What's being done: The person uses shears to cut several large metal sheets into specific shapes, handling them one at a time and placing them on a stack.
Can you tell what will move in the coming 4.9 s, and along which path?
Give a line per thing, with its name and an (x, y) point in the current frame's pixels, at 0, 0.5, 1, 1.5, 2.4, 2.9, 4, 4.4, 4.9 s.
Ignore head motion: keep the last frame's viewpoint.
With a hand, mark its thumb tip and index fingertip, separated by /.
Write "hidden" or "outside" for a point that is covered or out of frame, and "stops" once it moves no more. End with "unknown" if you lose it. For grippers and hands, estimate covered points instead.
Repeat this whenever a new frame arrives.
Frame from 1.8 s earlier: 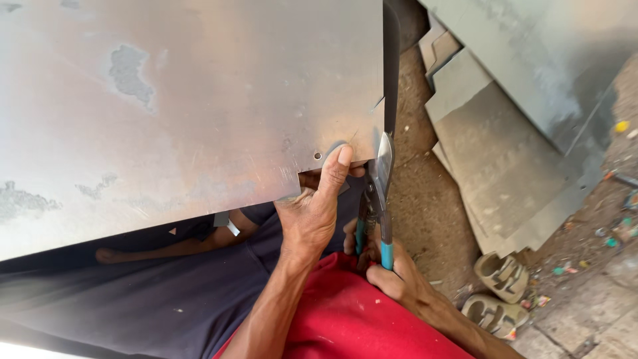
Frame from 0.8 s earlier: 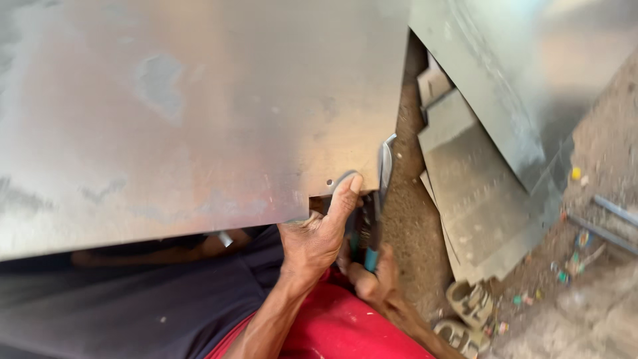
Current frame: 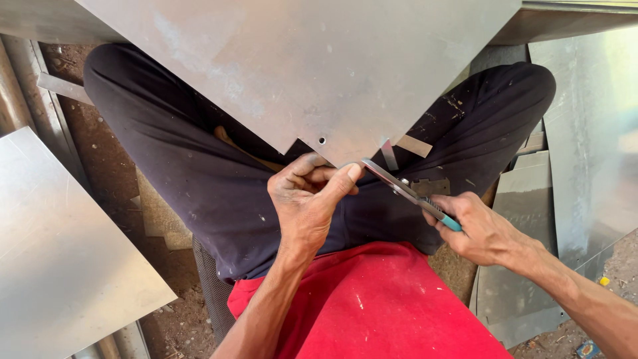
teal-handled metal shears: (414, 196) (385, 220) (419, 245) (392, 227) stops
large metal sheet with ring mark: (309, 60) (264, 33) (351, 8) (539, 1) outside outside outside stops
large metal sheet with dark streak: (590, 140) (590, 140) (590, 140) (590, 140) (590, 140) (590, 140) (573, 168) (591, 185) (591, 157)
left hand: (352, 168)/(344, 172) (357, 148)/(348, 135) (392, 182)/(399, 176) outside (405, 52)/(396, 69) outside/(420, 5) (530, 128)/(523, 115) (551, 130)/(528, 126) (599, 127)/(566, 115)
right hand: (437, 230)/(434, 224) (426, 255)/(431, 250) (351, 229)/(350, 223) (347, 131)/(335, 147) (630, 78)/(627, 81) outside (550, 207)/(537, 203) (528, 232)/(518, 228) (592, 221)/(588, 222)

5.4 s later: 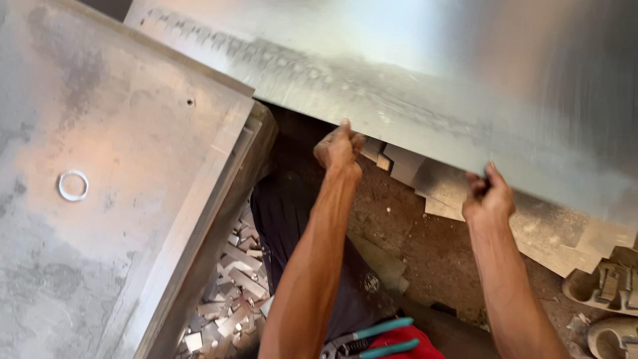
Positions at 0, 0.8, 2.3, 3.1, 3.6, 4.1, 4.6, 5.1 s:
teal-handled metal shears: (365, 342) (365, 342) (365, 342) (365, 342) (365, 342) (365, 342) (365, 342) outside
large metal sheet with dark streak: (419, 80) (349, 171) outside outside outside outside outside outside
left hand: (346, 119)/(348, 127) (276, 228)/(283, 282) outside outside outside outside outside outside
right hand: (492, 169)/(491, 167) (472, 273)/(466, 271) outside outside outside outside outside outside/(342, 358)

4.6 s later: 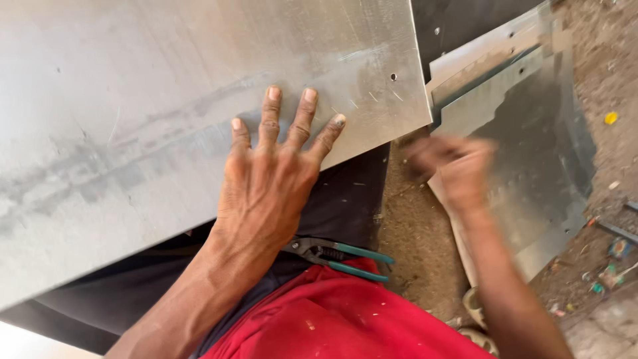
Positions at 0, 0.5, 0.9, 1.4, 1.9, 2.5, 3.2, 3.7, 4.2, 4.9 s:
teal-handled metal shears: (332, 255) (360, 228) (448, 217) (361, 199) (388, 195) (383, 203) (374, 194) (367, 170) (428, 186) (434, 169)
large metal sheet with dark streak: (189, 110) (218, 140) (188, 178) (166, 221) (184, 186) (235, 131) (216, 126) (201, 114) (180, 107) (179, 66)
left hand: (300, 172)/(344, 120) (341, 153)/(339, 142) (203, 247)/(186, 234) (268, 262)/(267, 246) (254, 248)/(249, 236) (344, 153)/(344, 147) (333, 162)/(331, 159) (335, 169)/(331, 164) (390, 133)/(383, 115) (320, 146)/(310, 125)
right hand: (412, 147)/(412, 151) (394, 236)/(395, 227) (443, 241)/(431, 228) (404, 240)/(374, 223) (431, 228)/(408, 216) (390, 262)/(362, 228) (366, 233)/(354, 224) (365, 210)/(354, 203) (411, 232)/(402, 227) (423, 218)/(405, 198)

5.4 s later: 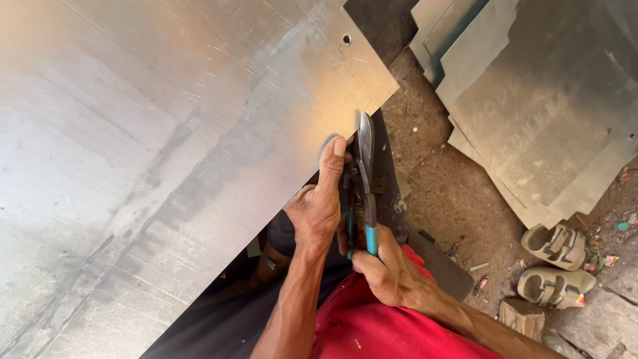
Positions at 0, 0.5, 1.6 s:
teal-handled metal shears: (365, 189) (367, 198) (276, 248)
large metal sheet with dark streak: (155, 140) (156, 171) (81, 328)
left hand: (339, 150)/(332, 138) (330, 148)/(331, 143) (166, 357)/(138, 336)
right hand: (360, 257)/(348, 252) (362, 266)/(343, 254) (313, 272)/(317, 256)

